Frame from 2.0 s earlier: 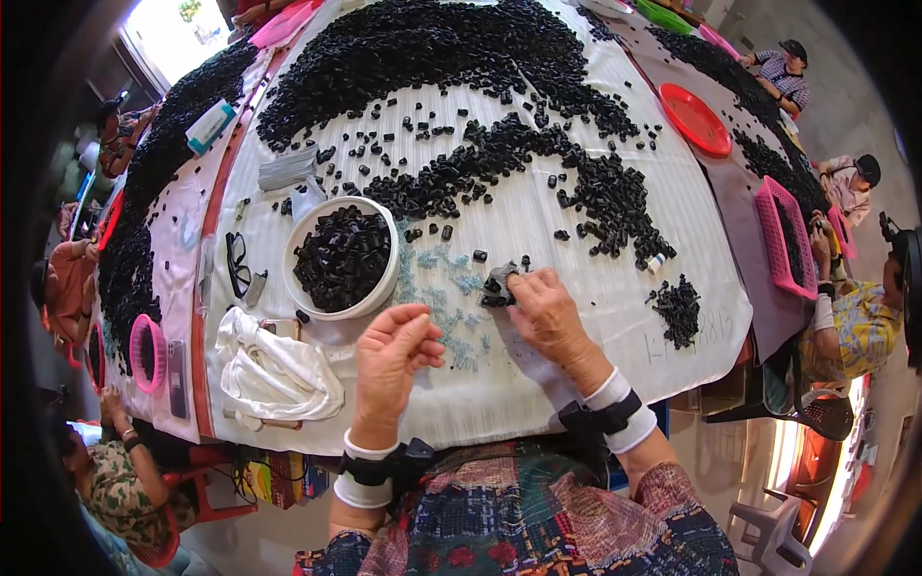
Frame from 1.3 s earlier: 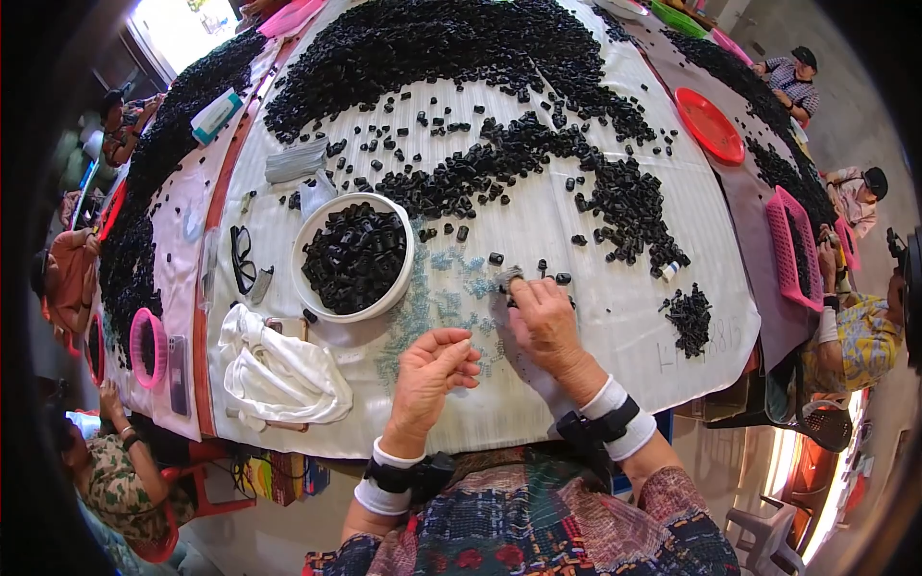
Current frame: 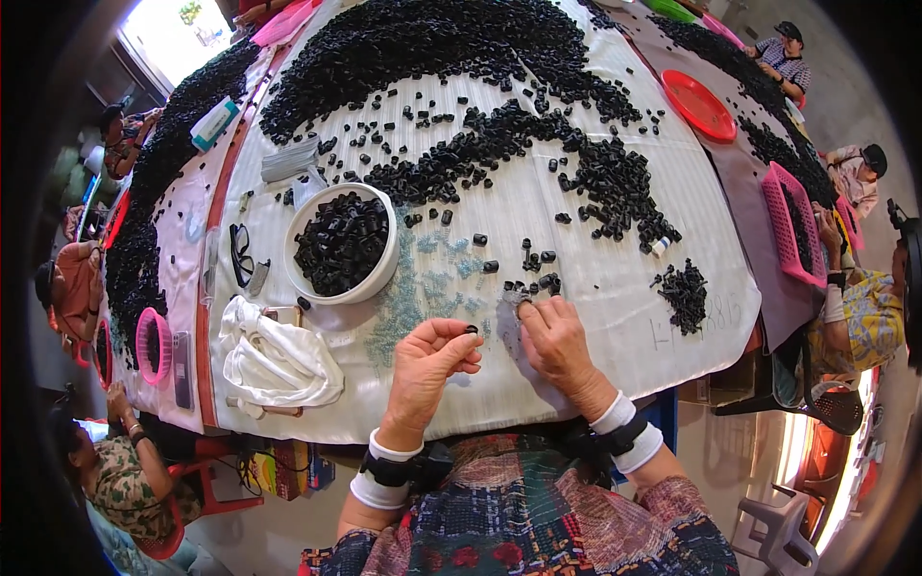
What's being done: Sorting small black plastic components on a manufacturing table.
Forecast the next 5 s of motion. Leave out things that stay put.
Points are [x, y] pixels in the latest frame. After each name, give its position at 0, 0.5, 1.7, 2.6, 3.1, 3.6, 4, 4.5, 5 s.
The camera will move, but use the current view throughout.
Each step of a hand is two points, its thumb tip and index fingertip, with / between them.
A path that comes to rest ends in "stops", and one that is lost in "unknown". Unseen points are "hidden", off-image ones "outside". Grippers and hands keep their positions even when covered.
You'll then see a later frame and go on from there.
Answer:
small black plastic cap: [471, 330] [493, 331] [478, 327] [485, 329] [505, 333] [511, 341] stops
left hand: [467, 336]/[467, 324] [493, 343]/[491, 328] [472, 336]/[478, 324] [479, 337]/[485, 326] [501, 346]/[503, 329] [507, 353]/[508, 334] [509, 352]/[511, 340] [502, 345]/[507, 343] [504, 348]/[509, 347]
right hand: [528, 329]/[523, 310] [517, 341]/[509, 315] [557, 308]/[554, 294] [551, 314]/[541, 297] [524, 332]/[525, 306] [523, 338]/[527, 325] [527, 353]/[525, 335] [517, 358]/[527, 329] [503, 368]/[518, 341]

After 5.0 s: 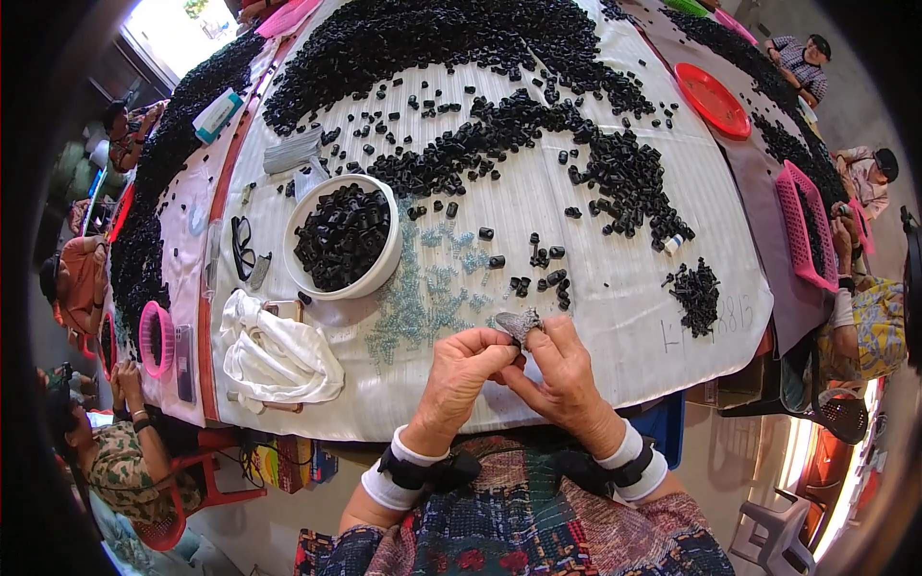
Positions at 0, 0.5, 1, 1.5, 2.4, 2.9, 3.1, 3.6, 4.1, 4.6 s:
small black plastic cap: [517, 344] [520, 345] [520, 349] [389, 273] hidden hidden hidden hidden hidden hidden
small black plastic cap: [497, 261] [497, 261] [497, 261] [497, 261] [497, 261] [495, 282] [477, 327] [466, 333] [484, 338] [505, 341]
left hand: [510, 347]/[515, 346] [513, 348]/[517, 347] [510, 347]/[516, 350] [384, 284]/[401, 278] [457, 331]/[468, 324] [466, 330]/[473, 324] [464, 329]/[467, 323] [463, 339]/[464, 326] [482, 346]/[482, 335] [505, 350]/[502, 336]
right hand: [508, 368]/[524, 340] [514, 362]/[530, 342] [511, 362]/[522, 346] [547, 332]/[561, 315] [530, 278]/[524, 253] [504, 295]/[501, 271] [483, 354]/[478, 323] [547, 309]/[537, 288] [528, 333]/[526, 307] [526, 346]/[517, 325]

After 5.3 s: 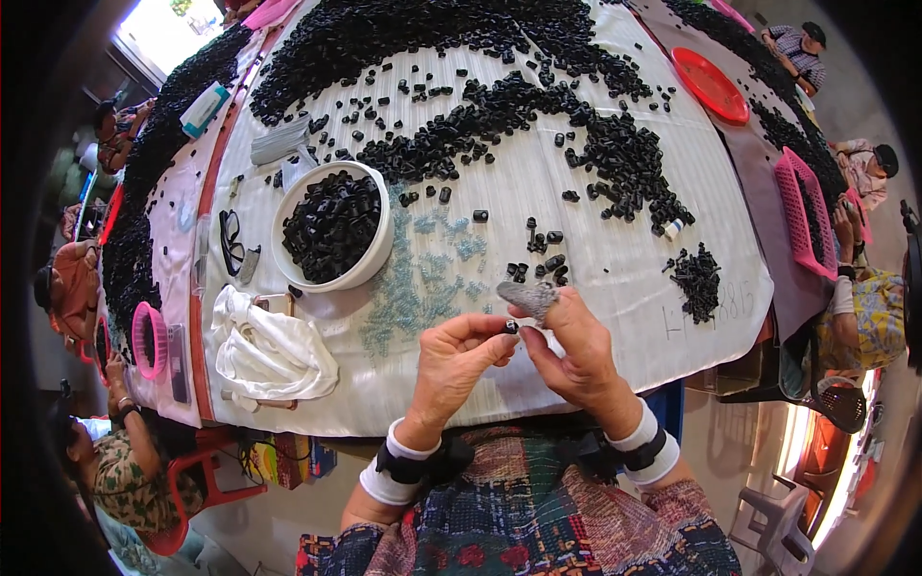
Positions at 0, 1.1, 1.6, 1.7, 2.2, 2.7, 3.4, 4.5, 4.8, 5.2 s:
right hand: [532, 326]/[527, 299] [546, 271]/[547, 255] [525, 271]/[523, 250] [524, 271]/[520, 251] [530, 299]/[528, 268] [534, 326]/[534, 304] [535, 334]/[535, 320] [500, 352]/[516, 332] [506, 347]/[526, 323] [505, 346]/[522, 331]

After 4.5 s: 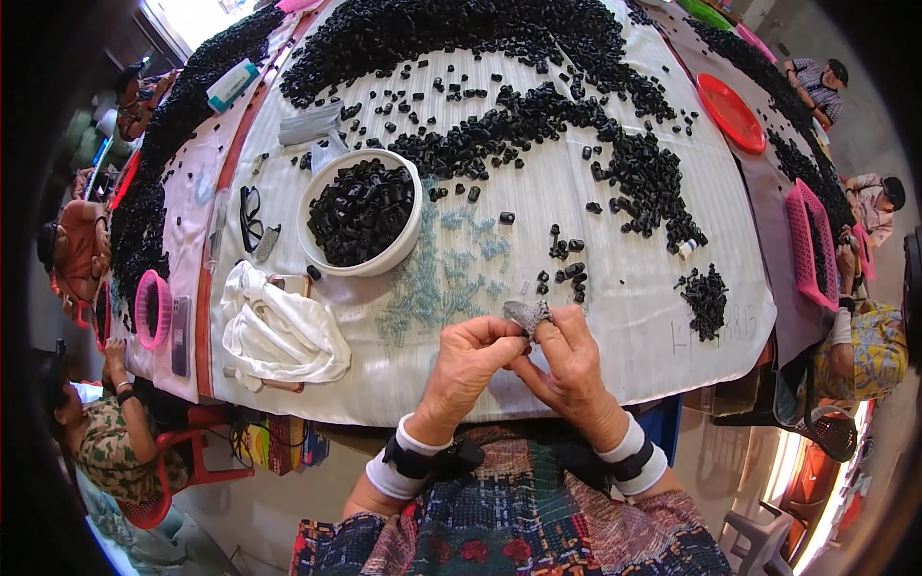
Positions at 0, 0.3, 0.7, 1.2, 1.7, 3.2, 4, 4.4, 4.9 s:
small black plastic cap: [526, 340] [531, 334] [530, 338] [536, 343] [440, 270] hidden hidden hidden hidden
small black plastic cap: hidden hidden hidden hidden hidden [502, 325] [490, 323] [505, 330] [520, 334]
left hand: [518, 340]/[522, 335] [522, 337]/[527, 336] [519, 333]/[526, 334] [526, 339]/[530, 339] [431, 280]/[447, 283] [494, 328]/[497, 322] [481, 331]/[486, 321] [500, 340]/[500, 327] [516, 346]/[514, 332]
right hand: [516, 352]/[535, 333] [522, 347]/[545, 325] [520, 347]/[539, 332] [527, 350]/[543, 336] [586, 300]/[599, 272] [549, 332]/[549, 304] [531, 303]/[520, 280] [527, 337]/[524, 317] [539, 346]/[537, 326]

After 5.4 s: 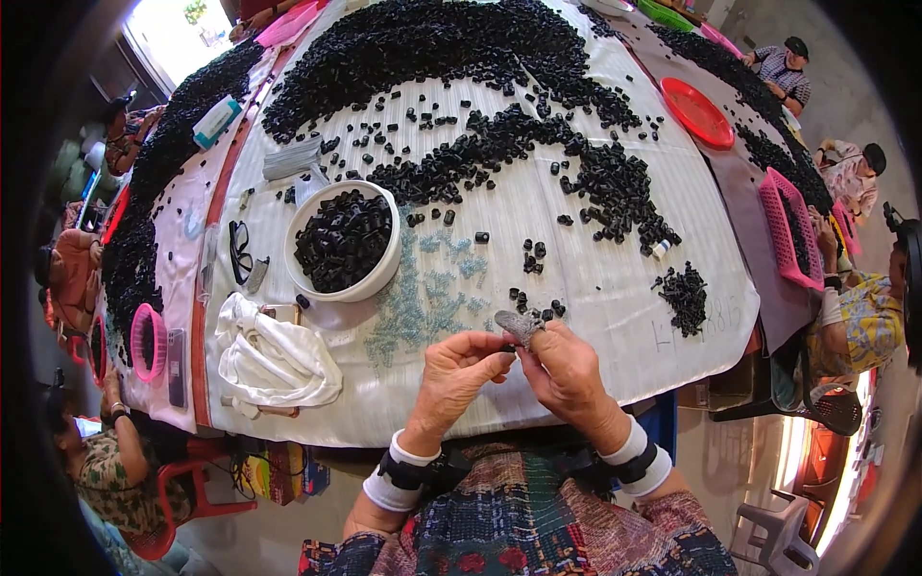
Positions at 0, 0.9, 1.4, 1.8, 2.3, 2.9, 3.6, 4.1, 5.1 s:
right hand: [528, 353]/[521, 338] [551, 324]/[548, 304] [537, 323]/[531, 304] [521, 343]/[516, 327] [523, 342]/[523, 313] [525, 342]/[529, 313] [522, 342]/[527, 313] [522, 341]/[522, 324] [504, 370]/[514, 343]

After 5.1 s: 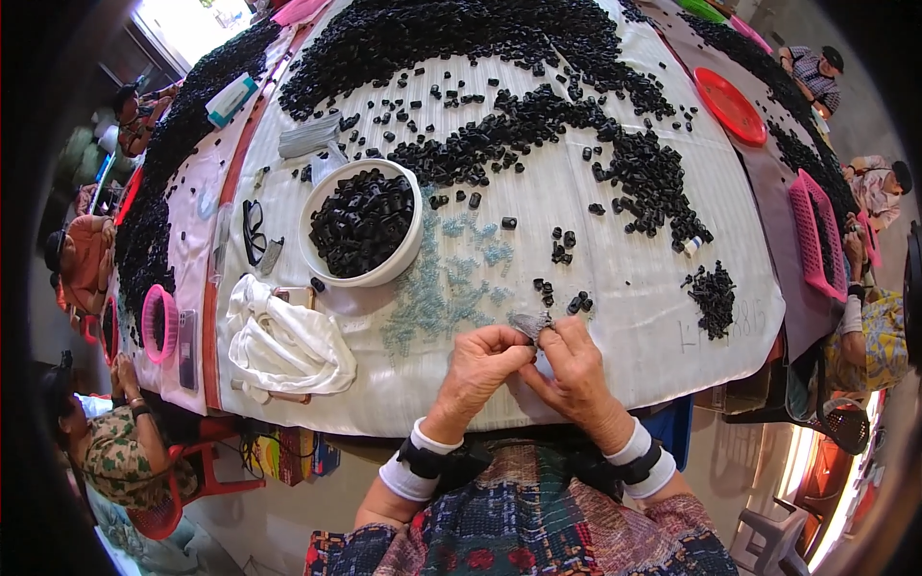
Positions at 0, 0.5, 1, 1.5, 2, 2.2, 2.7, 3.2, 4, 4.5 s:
small black plastic cap: [530, 343] [535, 343] [530, 344] [535, 370] [445, 273] [378, 237] hidden hidden hidden hidden
small black plastic cap: hidden hidden hidden hidden hidden hidden [559, 317] [483, 334] [493, 338] [529, 339]
left hand: [528, 348]/[530, 346] [523, 341]/[530, 343] [520, 342]/[527, 343] [526, 366]/[529, 366] [436, 281]/[446, 280] [364, 241]/[375, 237] [459, 288]/[466, 280] [474, 331]/[480, 328] [485, 332]/[494, 324] [530, 349]/[532, 335]
right hand: [526, 364]/[538, 337] [534, 354]/[547, 331] [525, 355]/[537, 336] [525, 380]/[536, 356] [578, 311]/[574, 292] [580, 314]/[577, 298] [557, 332]/[564, 306] [555, 328]/[553, 298] [553, 320]/[551, 293] [551, 335]/[554, 301]

